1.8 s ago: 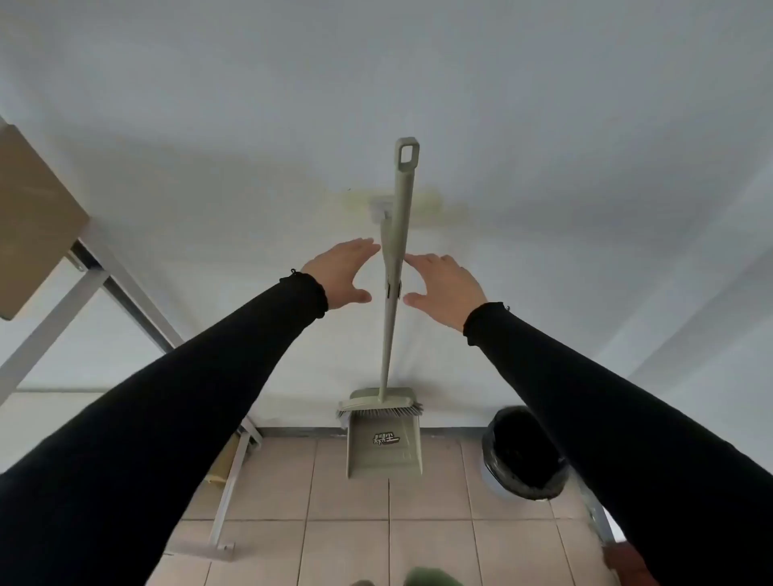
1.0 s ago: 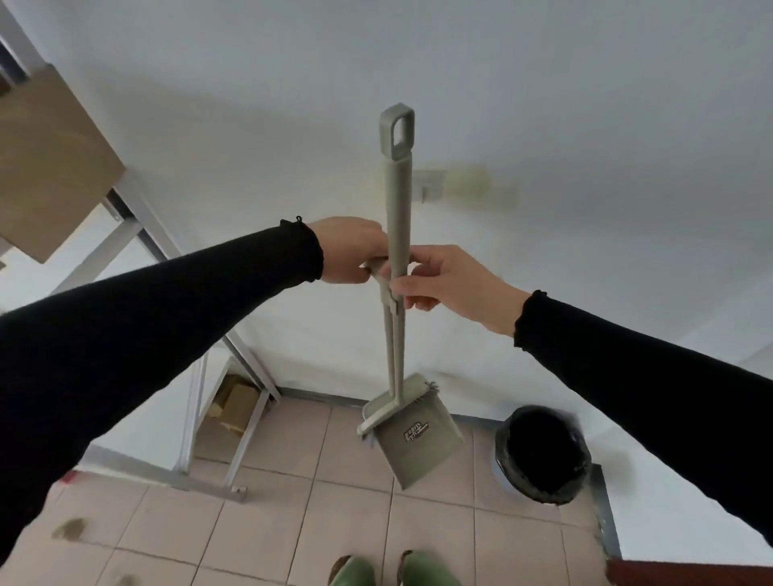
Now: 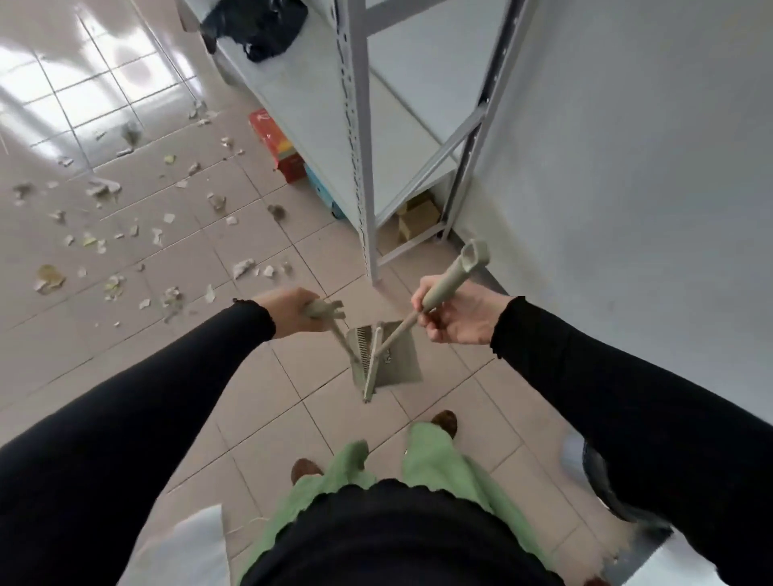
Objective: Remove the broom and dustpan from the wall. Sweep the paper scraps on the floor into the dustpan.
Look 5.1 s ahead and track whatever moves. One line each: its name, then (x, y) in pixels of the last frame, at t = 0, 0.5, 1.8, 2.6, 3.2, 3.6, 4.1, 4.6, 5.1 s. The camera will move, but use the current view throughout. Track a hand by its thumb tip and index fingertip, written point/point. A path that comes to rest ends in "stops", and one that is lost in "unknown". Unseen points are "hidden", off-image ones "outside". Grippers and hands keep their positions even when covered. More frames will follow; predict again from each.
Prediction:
long-handled beige broom: (405, 326) (278, 312) (220, 278) (174, 283) (148, 269) (135, 301) (116, 271) (36, 319) outside
long-handled beige dustpan: (385, 354) (196, 347) (173, 273) (130, 290) (105, 313) (100, 313) (63, 320) outside outside
crumpled white paper scrap: (243, 268) (243, 268) (219, 258) (199, 310) (184, 350) (182, 345) (143, 357) (100, 367) hidden
left hand: (333, 329)/(319, 324) (129, 348)/(130, 344) (109, 235)/(109, 244) (49, 256)/(50, 263) (8, 282)/(8, 289) (1, 295)/outside outside outside outside
right hand: (412, 301)/(420, 308) (289, 315)/(291, 314) (235, 302)/(238, 298) (189, 299)/(195, 295) (157, 296)/(165, 291) (150, 324)/(158, 317) (119, 297)/(126, 290) (21, 359)/(37, 354) outside

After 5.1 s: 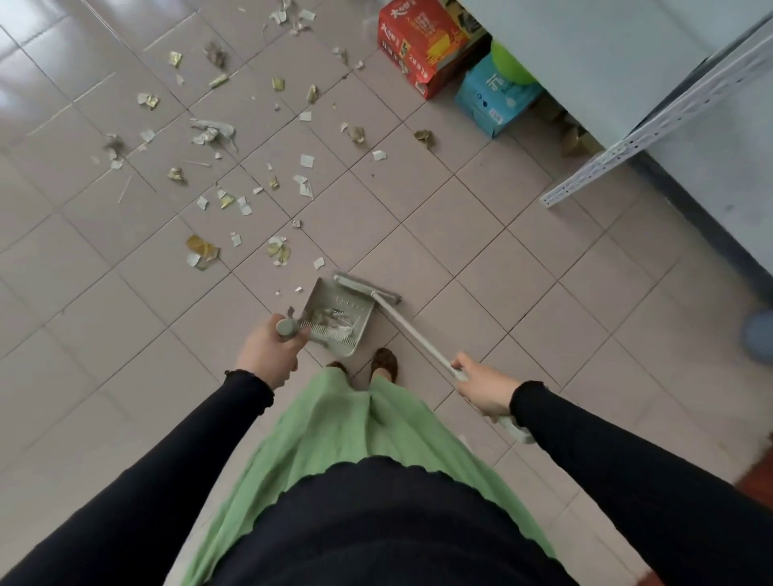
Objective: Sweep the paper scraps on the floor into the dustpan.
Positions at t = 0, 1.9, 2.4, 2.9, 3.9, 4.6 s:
long-handled beige broom: (422, 341) (291, 292) (283, 323) (278, 325) (467, 101) (449, 113)
long-handled beige dustpan: (333, 317) (188, 332) (191, 309) (190, 305) (360, 110) (369, 98)
left hand: (306, 326)/(298, 333) (122, 318)/(125, 324) (132, 285)/(136, 295) (142, 293)/(146, 296) (328, 82)/(324, 94) (339, 70)/(333, 83)
right hand: (466, 384)/(453, 372) (314, 337)/(313, 324) (333, 356)/(328, 348) (318, 354)/(317, 343) (471, 132)/(473, 130) (476, 150)/(469, 148)

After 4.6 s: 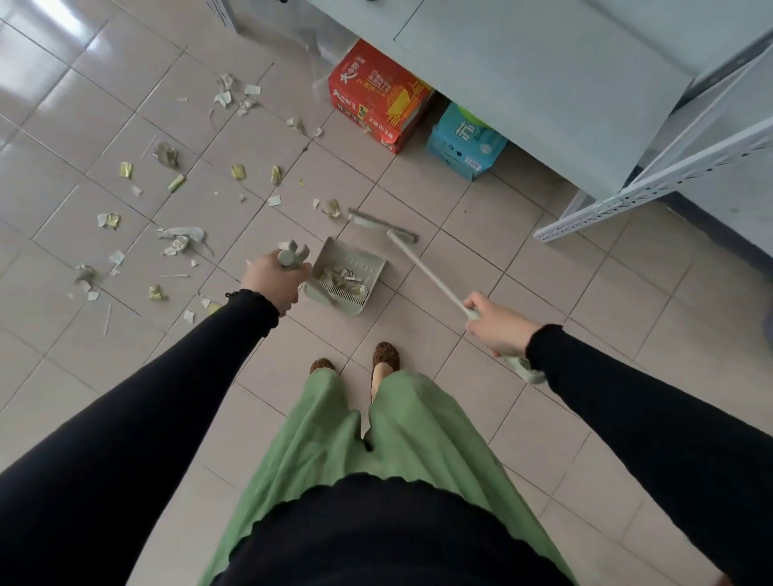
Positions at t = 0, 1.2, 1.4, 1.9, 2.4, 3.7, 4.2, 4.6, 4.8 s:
long-handled beige broom: (435, 278) (342, 367) (346, 388) (254, 443) (116, 547) outside (104, 500) (128, 462) (138, 444)
long-handled beige dustpan: (344, 277) (293, 350) (293, 362) (172, 445) outside outside outside (17, 462) (34, 441)
large yellow-brown paper scrap: (200, 358) (200, 358) (200, 358) (200, 358) (200, 358) outside outside (8, 462) (22, 442)
left hand: (306, 262)/(302, 268) (272, 337)/(264, 340) (267, 357)/(260, 359) (115, 473)/(116, 475) outside outside outside outside outside
right hand: (474, 321)/(464, 313) (370, 407)/(371, 394) (370, 436)/(372, 419) (275, 515)/(286, 481) outside/(144, 583) outside (115, 554)/(127, 532) unknown

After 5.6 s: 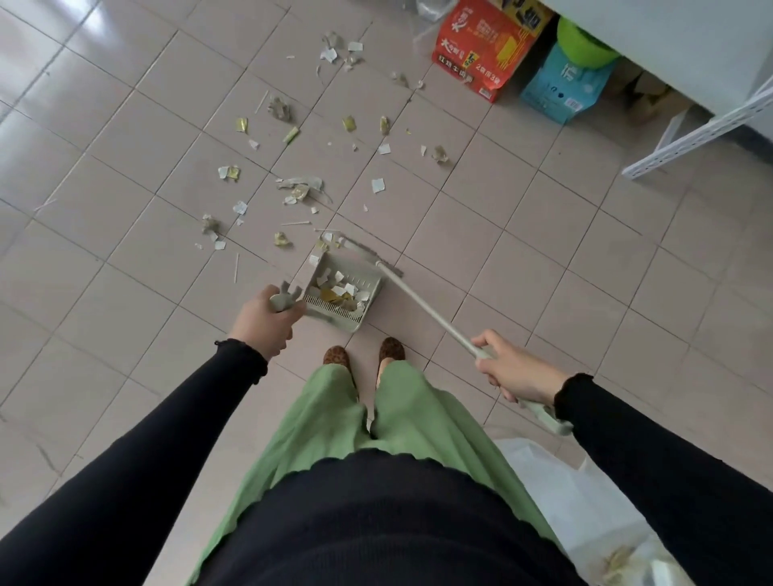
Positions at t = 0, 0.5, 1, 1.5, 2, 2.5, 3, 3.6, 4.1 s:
long-handled beige broom: (432, 314) (375, 295) (376, 303) (406, 301) (506, 174) (482, 150) (467, 180) (475, 169) (467, 71)
long-handled beige dustpan: (342, 289) (301, 312) (297, 313) (308, 284) (371, 198) (396, 161) (382, 169) (385, 157) (406, 113)
large yellow-brown paper scrap: (330, 295) (294, 317) (293, 319) (303, 292) hidden hidden hidden hidden hidden
left hand: (303, 300)/(294, 307) (258, 315)/(251, 322) (258, 318)/(249, 325) (271, 289)/(262, 296) (331, 198)/(320, 204) (351, 148)/(344, 152) (346, 160)/(335, 165) (352, 155)/(342, 163) (379, 93)/(371, 98)
right hand: (481, 360)/(472, 348) (414, 339)/(407, 326) (420, 349)/(410, 339) (447, 345)/(440, 332) (521, 211)/(520, 205) (505, 185)/(495, 183) (509, 220)/(498, 215) (510, 208)/(499, 200) (485, 102)/(484, 91)

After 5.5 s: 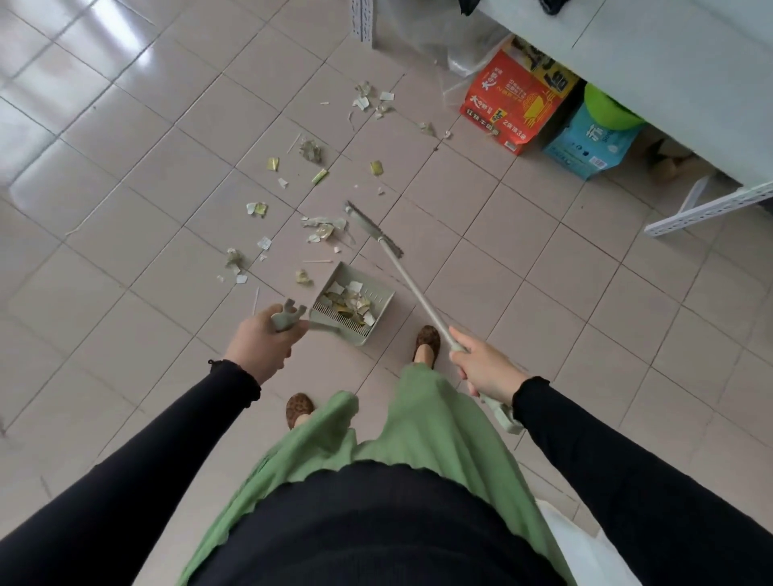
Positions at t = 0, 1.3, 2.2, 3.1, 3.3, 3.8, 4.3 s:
long-handled beige broom: (423, 300) (234, 381) (188, 394) (146, 339) (138, 369) (136, 378) (147, 362)
long-handled beige dustpan: (349, 304) (138, 362) (111, 354) (69, 341) (59, 339) (66, 339) (54, 340)
left hand: (305, 320)/(299, 325) (61, 352)/(62, 356) (43, 359)/(36, 366) outside outside outside outside
right hand: (455, 351)/(450, 322) (256, 436)/(257, 419) (210, 453)/(219, 419) (154, 378)/(167, 376) (168, 415)/(174, 394) (162, 417)/(173, 396) (165, 401)/(178, 381)

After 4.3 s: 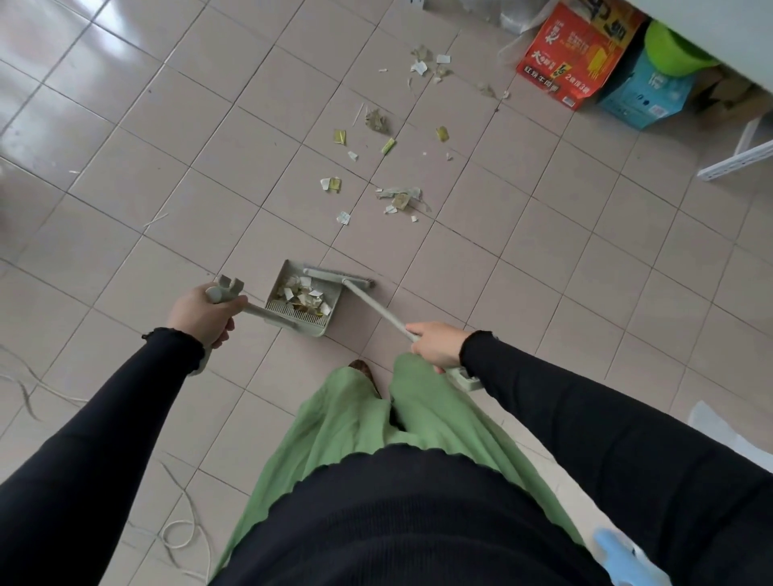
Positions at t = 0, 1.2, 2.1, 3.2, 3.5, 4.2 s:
long-handled beige broom: (384, 313) (410, 204) (395, 247) (384, 207) (374, 235) (357, 237)
long-handled beige dustpan: (303, 298) (332, 193) (306, 204) (298, 199) (296, 205) (291, 205)
long white paper scrap: (400, 192) (368, 177) (325, 162) hidden hidden hidden
left hand: (243, 299)/(240, 304) (292, 159)/(283, 165) (274, 193)/(265, 200) (254, 191)/(248, 197) (250, 199)/(245, 205) (243, 199)/(238, 202)
right hand: (421, 343)/(408, 329) (431, 239)/(425, 238) (438, 282)/(430, 269) (414, 239)/(403, 231) (414, 262)/(402, 252) (402, 268)/(385, 262)

